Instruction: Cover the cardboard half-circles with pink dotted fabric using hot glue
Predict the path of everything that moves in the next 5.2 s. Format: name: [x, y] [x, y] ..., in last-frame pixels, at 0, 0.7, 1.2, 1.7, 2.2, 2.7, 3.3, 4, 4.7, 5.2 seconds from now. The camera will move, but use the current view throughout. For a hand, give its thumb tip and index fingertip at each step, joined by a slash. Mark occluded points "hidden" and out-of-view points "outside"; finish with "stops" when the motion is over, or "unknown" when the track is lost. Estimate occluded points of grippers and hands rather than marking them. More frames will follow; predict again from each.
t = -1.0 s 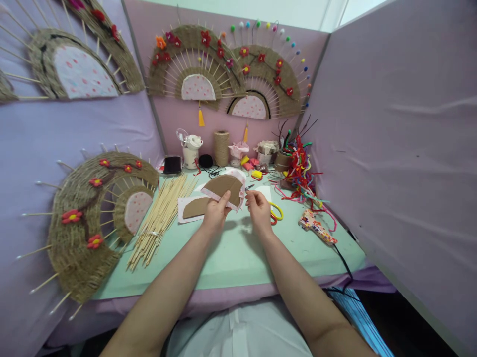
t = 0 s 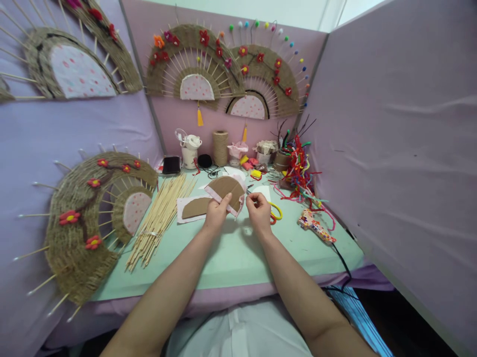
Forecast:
cardboard half-circle with pink dotted fabric: [225, 192] [224, 189] [224, 189] [235, 197] [237, 201] stops
floral-patterned hot glue gun: [315, 225] [312, 219] [308, 218] [285, 209] [273, 209] stops
left hand: [231, 193]/[233, 190] [230, 191]/[227, 185] [228, 191]/[227, 187] [242, 206]/[243, 198] stops
right hand: [249, 197]/[248, 199] [307, 221]/[310, 219] [305, 224]/[306, 218] [276, 215]/[274, 224] [264, 213]/[257, 219] [264, 213]/[257, 220] [264, 214]/[258, 223] stops

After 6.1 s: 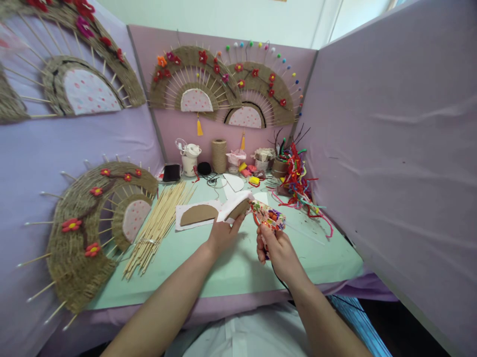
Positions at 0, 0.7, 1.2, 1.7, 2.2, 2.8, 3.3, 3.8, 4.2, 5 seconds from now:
cardboard half-circle with pink dotted fabric: [236, 208] [222, 200] [223, 199] [225, 201] [222, 200] [226, 202] [223, 201] [230, 206] [232, 210] [228, 207]
floral-patterned hot glue gun: [268, 218] hidden hidden [308, 236] stops
left hand: [242, 216]/[245, 205] [226, 199]/[224, 197] [223, 201]/[226, 191] [228, 203]/[229, 189] [222, 201]/[227, 193] [226, 203]/[231, 195] [226, 200]/[231, 194] [230, 206]/[235, 198] [234, 214]/[237, 201] [230, 210]/[234, 198]

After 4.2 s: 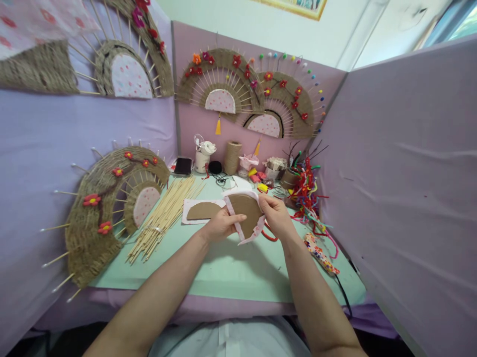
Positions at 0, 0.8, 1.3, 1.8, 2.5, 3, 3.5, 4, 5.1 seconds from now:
left hand: [246, 216]/[250, 205] [243, 212]/[248, 201] [246, 211]/[248, 198] [246, 212]/[250, 200] [248, 213]/[249, 204] [246, 211]/[248, 200] [246, 209]/[247, 199] [246, 210]/[247, 200] [243, 206]/[244, 195]
right hand: [263, 195]/[252, 199] [259, 202]/[255, 210] [262, 200]/[253, 205] [262, 200]/[254, 208] [252, 202]/[251, 207] [252, 202]/[249, 204] [251, 203]/[251, 202] [251, 204]/[253, 202] [252, 204]/[251, 210]

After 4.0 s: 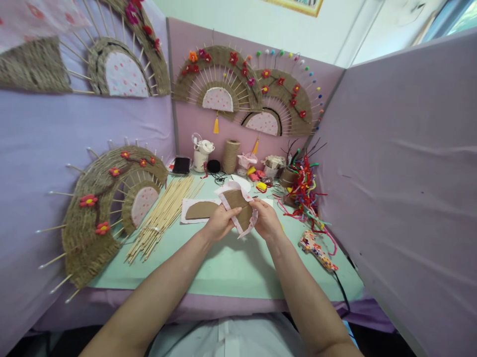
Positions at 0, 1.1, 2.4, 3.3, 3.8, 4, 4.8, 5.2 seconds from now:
cardboard half-circle with pink dotted fabric: [238, 207] [235, 206] [228, 200] [237, 208] [241, 212] [240, 209] [247, 210] [238, 207]
left hand: [244, 208]/[246, 198] [241, 205]/[243, 194] [234, 198]/[232, 186] [241, 209]/[238, 199] [243, 207]/[243, 201] [240, 200]/[242, 199] [248, 214]/[250, 214] [239, 205]/[232, 215]
right hand: [249, 202]/[251, 201] [251, 203]/[249, 209] [248, 205]/[248, 219] [251, 208]/[249, 213] [254, 207]/[253, 216] [260, 206]/[252, 211] [264, 209]/[261, 211] [292, 229]/[290, 227]

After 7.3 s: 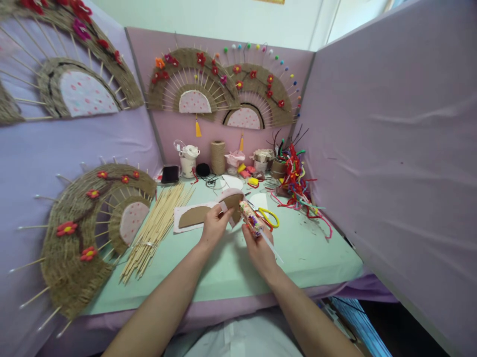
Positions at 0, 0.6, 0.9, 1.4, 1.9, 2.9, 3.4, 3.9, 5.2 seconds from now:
floral-patterned hot glue gun: [251, 219] [253, 218] [255, 217] [255, 217] [255, 217] [252, 220] [248, 225] [246, 229] [309, 225]
left hand: [232, 208]/[233, 208] [235, 213]/[232, 222] [235, 213]/[233, 221] [236, 213]/[232, 223] [236, 214]/[233, 222] [236, 215]/[233, 223] [235, 216]/[232, 224] [234, 218]/[233, 223] [235, 209]/[234, 207]
right hand: [246, 226]/[243, 224] [248, 224]/[247, 221] [250, 224]/[249, 216] [251, 223]/[249, 216] [251, 224]/[249, 218] [247, 228]/[245, 223] [245, 231]/[244, 235] [242, 235]/[242, 240] [309, 229]/[312, 226]

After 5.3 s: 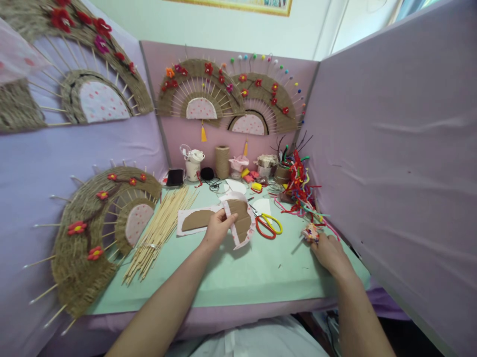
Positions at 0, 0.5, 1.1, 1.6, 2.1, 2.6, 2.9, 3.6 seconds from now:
cardboard half-circle with pink dotted fabric: [239, 220] [245, 224] [247, 223] [246, 224] [246, 226] stops
left hand: [238, 214]/[238, 211] [244, 220]/[245, 214] [245, 222]/[247, 217] [244, 221]/[245, 217] [244, 222]/[246, 217] [244, 227]/[247, 227] stops
right hand: [315, 241]/[318, 237] [268, 201]/[261, 203] [255, 209]/[253, 218] [256, 212]/[256, 223] [257, 210]/[247, 215] [251, 211]/[250, 220] [252, 210]/[253, 222] [251, 214]/[244, 215]

